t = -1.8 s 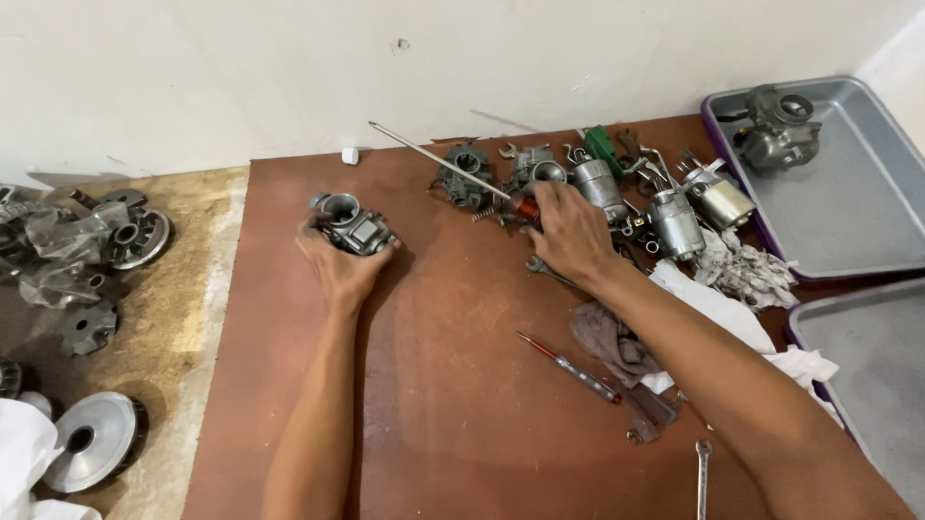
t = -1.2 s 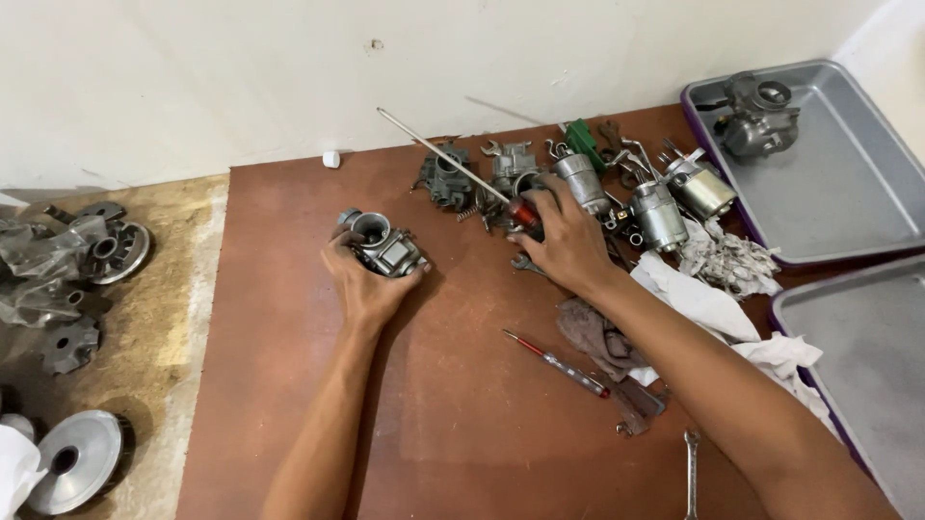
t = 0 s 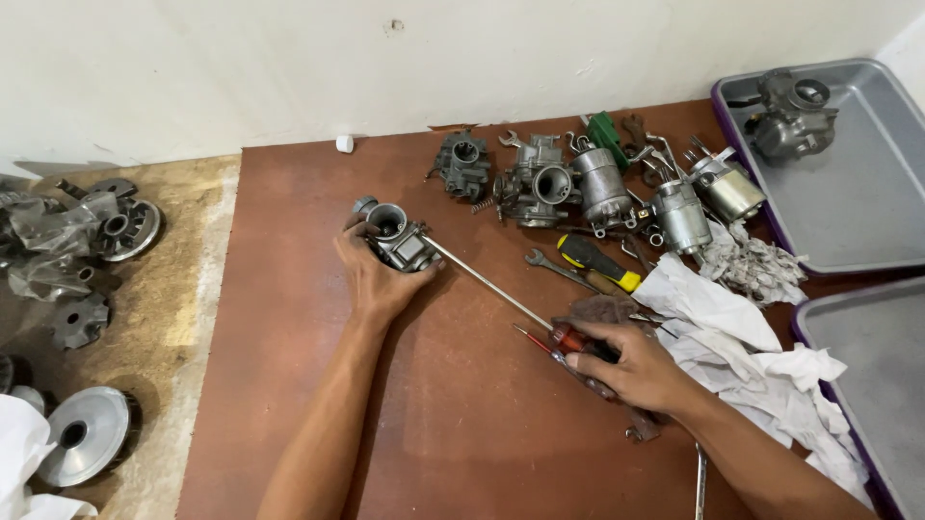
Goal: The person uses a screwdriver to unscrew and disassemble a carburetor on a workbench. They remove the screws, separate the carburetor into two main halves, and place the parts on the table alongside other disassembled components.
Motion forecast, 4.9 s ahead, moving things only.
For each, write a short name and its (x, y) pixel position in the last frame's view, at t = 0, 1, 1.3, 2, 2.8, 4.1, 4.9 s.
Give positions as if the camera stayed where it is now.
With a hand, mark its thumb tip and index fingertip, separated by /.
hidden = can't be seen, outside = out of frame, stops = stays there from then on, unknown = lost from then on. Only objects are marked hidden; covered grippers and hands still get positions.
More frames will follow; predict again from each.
long screwdriver with red and black handle: (526, 311) (522, 310) (526, 317) (535, 294) (527, 295) (536, 280) (538, 266)
right hand: (575, 367)/(567, 333) (558, 359)/(553, 325) (565, 359)/(556, 352) (563, 330)/(575, 307) (530, 303)/(535, 299) (512, 269)/(515, 265) (502, 258)/(511, 258)

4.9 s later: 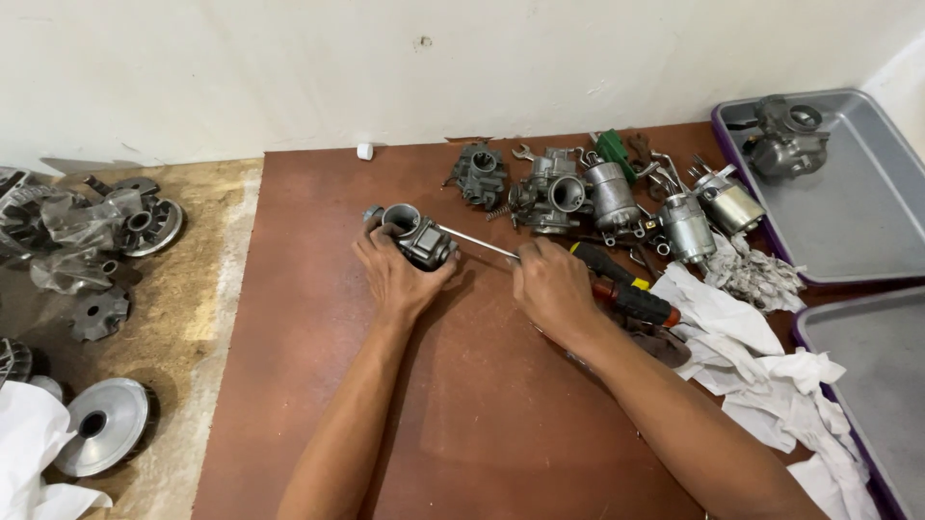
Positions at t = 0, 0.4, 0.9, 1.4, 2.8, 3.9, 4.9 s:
silver carburetor with float bowl: (415, 235) (416, 237) (418, 239) (423, 242) (430, 246) (408, 239) (424, 245)
long screwdriver with red and black handle: (552, 272) (553, 272) (551, 276) (562, 290) (562, 294) (612, 328) (582, 316)
left hand: (458, 259)/(400, 233) (460, 260)/(400, 232) (459, 261)/(402, 238) (453, 258)/(407, 251) (468, 267)/(411, 247) (416, 234)/(379, 241) (443, 241)/(400, 234)
right hand: (517, 263)/(525, 263) (514, 261)/(522, 254) (514, 264)/(524, 257) (525, 276)/(537, 284) (523, 277)/(528, 278) (598, 320)/(611, 316) (595, 340)/(594, 344)

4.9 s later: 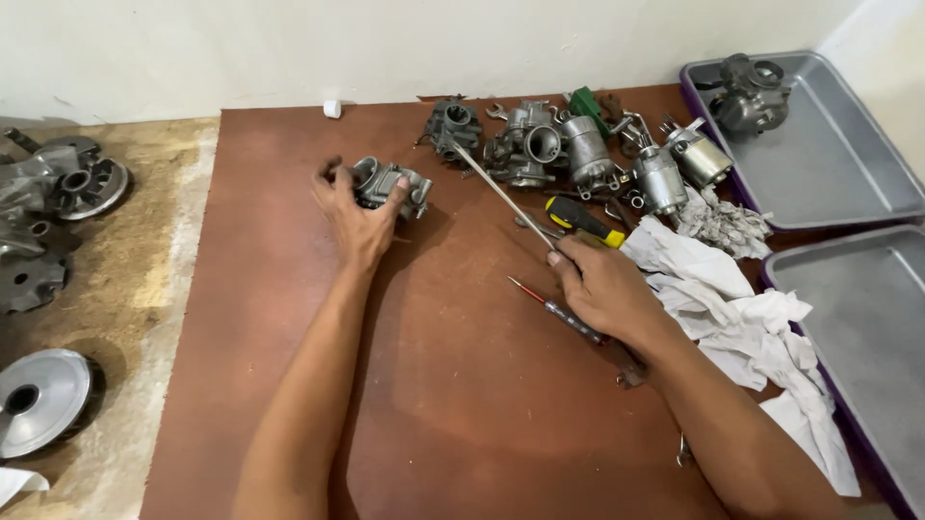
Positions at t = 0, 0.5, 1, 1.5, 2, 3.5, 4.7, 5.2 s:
silver carburetor with float bowl: (389, 188) (390, 191) (392, 216) (387, 202) (397, 227) (403, 239) (410, 239) (412, 242)
long screwdriver with red and black handle: (546, 240) (559, 246) (544, 285) (544, 281) (538, 280) (533, 232) (546, 231) (538, 247)
left hand: (408, 183)/(363, 178) (395, 178)/(367, 184) (414, 179)/(382, 206) (360, 135)/(385, 168) (416, 175)/(402, 209) (432, 206)/(417, 222) (435, 202)/(417, 220) (442, 207)/(417, 222)
right hand: (559, 260)/(558, 267) (572, 266)/(572, 273) (564, 299)/(555, 301) (565, 302)/(555, 292) (572, 295)/(551, 289) (549, 234)/(569, 245) (547, 234)/(542, 227) (538, 253)/(528, 255)

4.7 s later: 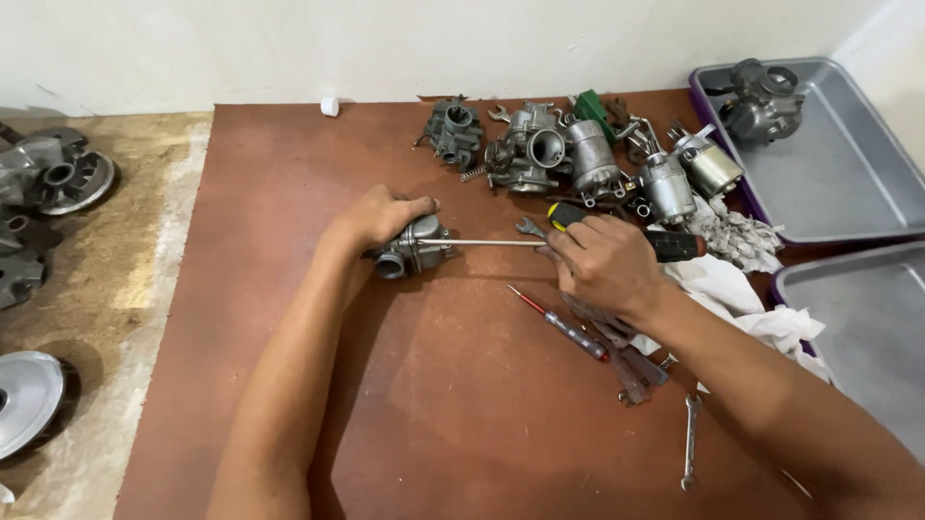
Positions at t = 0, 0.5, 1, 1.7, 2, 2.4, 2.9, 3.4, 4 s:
long screwdriver with red and black handle: (556, 244) (547, 260) (555, 254) (582, 249) (584, 256) (582, 261) (584, 260) (584, 270) (587, 273)
left hand: (441, 209)/(421, 226) (448, 215)/(421, 228) (450, 213)/(425, 231) (455, 216)/(432, 233) (453, 214)/(430, 232) (454, 215)/(432, 233) (455, 217)/(431, 235) stops
right hand: (557, 247)/(553, 240) (547, 266)/(537, 268) (528, 259)/(534, 250) (525, 251)/(538, 251) (519, 253)/(531, 254) (508, 253)/(520, 252) (501, 252)/(508, 252) (492, 259)/(504, 261) (478, 261)/(487, 259)

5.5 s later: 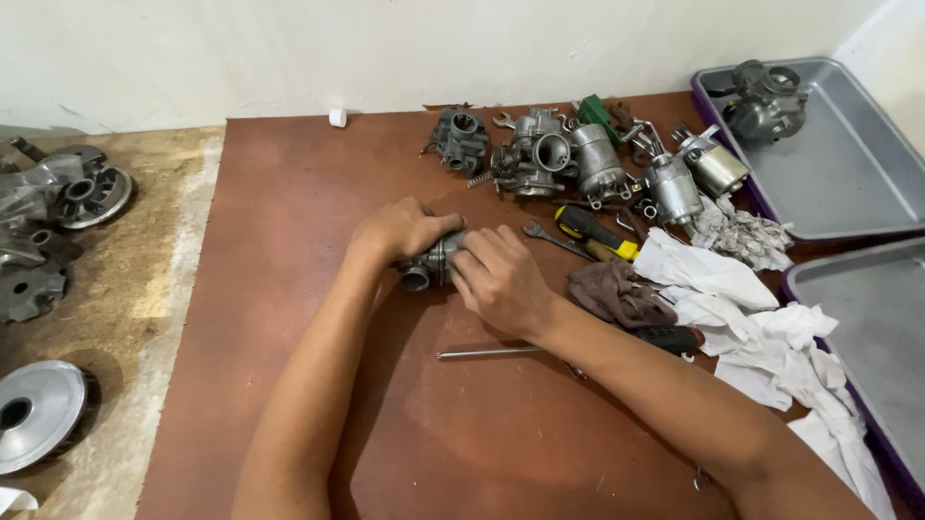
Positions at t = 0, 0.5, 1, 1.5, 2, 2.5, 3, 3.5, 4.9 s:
silver carburetor with float bowl: (432, 263) (432, 263) (438, 260) (436, 259) (421, 255) (420, 237) (395, 242) stops
left hand: (467, 229)/(436, 242) (467, 227)/(436, 243) (467, 225)/(438, 238) (469, 221)/(437, 236) (445, 204)/(430, 238) (402, 165)/(441, 203) (385, 165)/(441, 199) (389, 165)/(444, 200) (392, 168)/(449, 204)
right hand: (444, 262)/(455, 258) (445, 263)/(458, 257) (498, 363)/(500, 345) (573, 385)/(569, 369) (496, 258)/(487, 265) (444, 256)/(454, 220) (461, 226)/(460, 211) (440, 237)/(443, 224) (513, 367)/(524, 365)

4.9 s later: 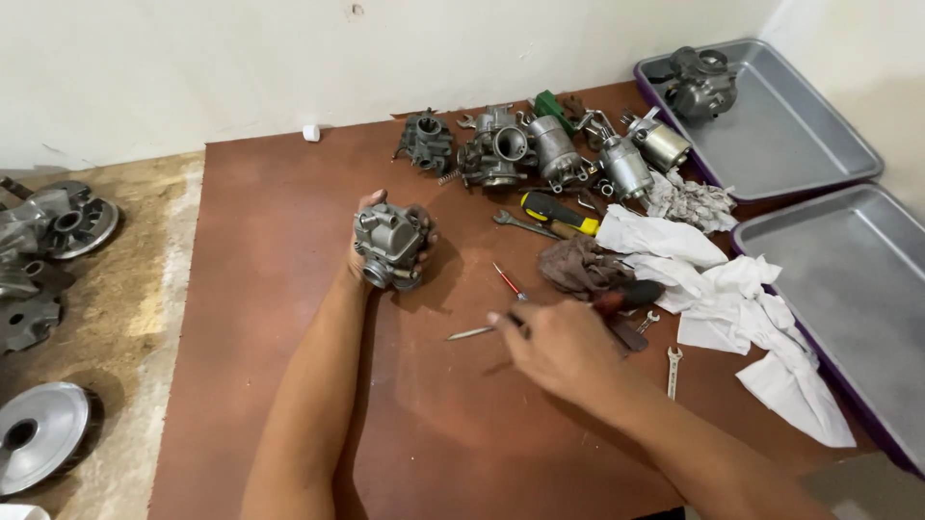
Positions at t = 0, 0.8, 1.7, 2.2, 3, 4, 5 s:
long screwdriver with red and black handle: (556, 313) (565, 314) (516, 185) (475, 73) (421, 55) (411, 58) (401, 56)
right hand: (500, 330)/(512, 330) (564, 315)/(553, 322) (500, 250)/(499, 226) (450, 138)/(457, 117) (405, 135)/(412, 127) (417, 129)/(402, 131) (418, 115)/(402, 128)

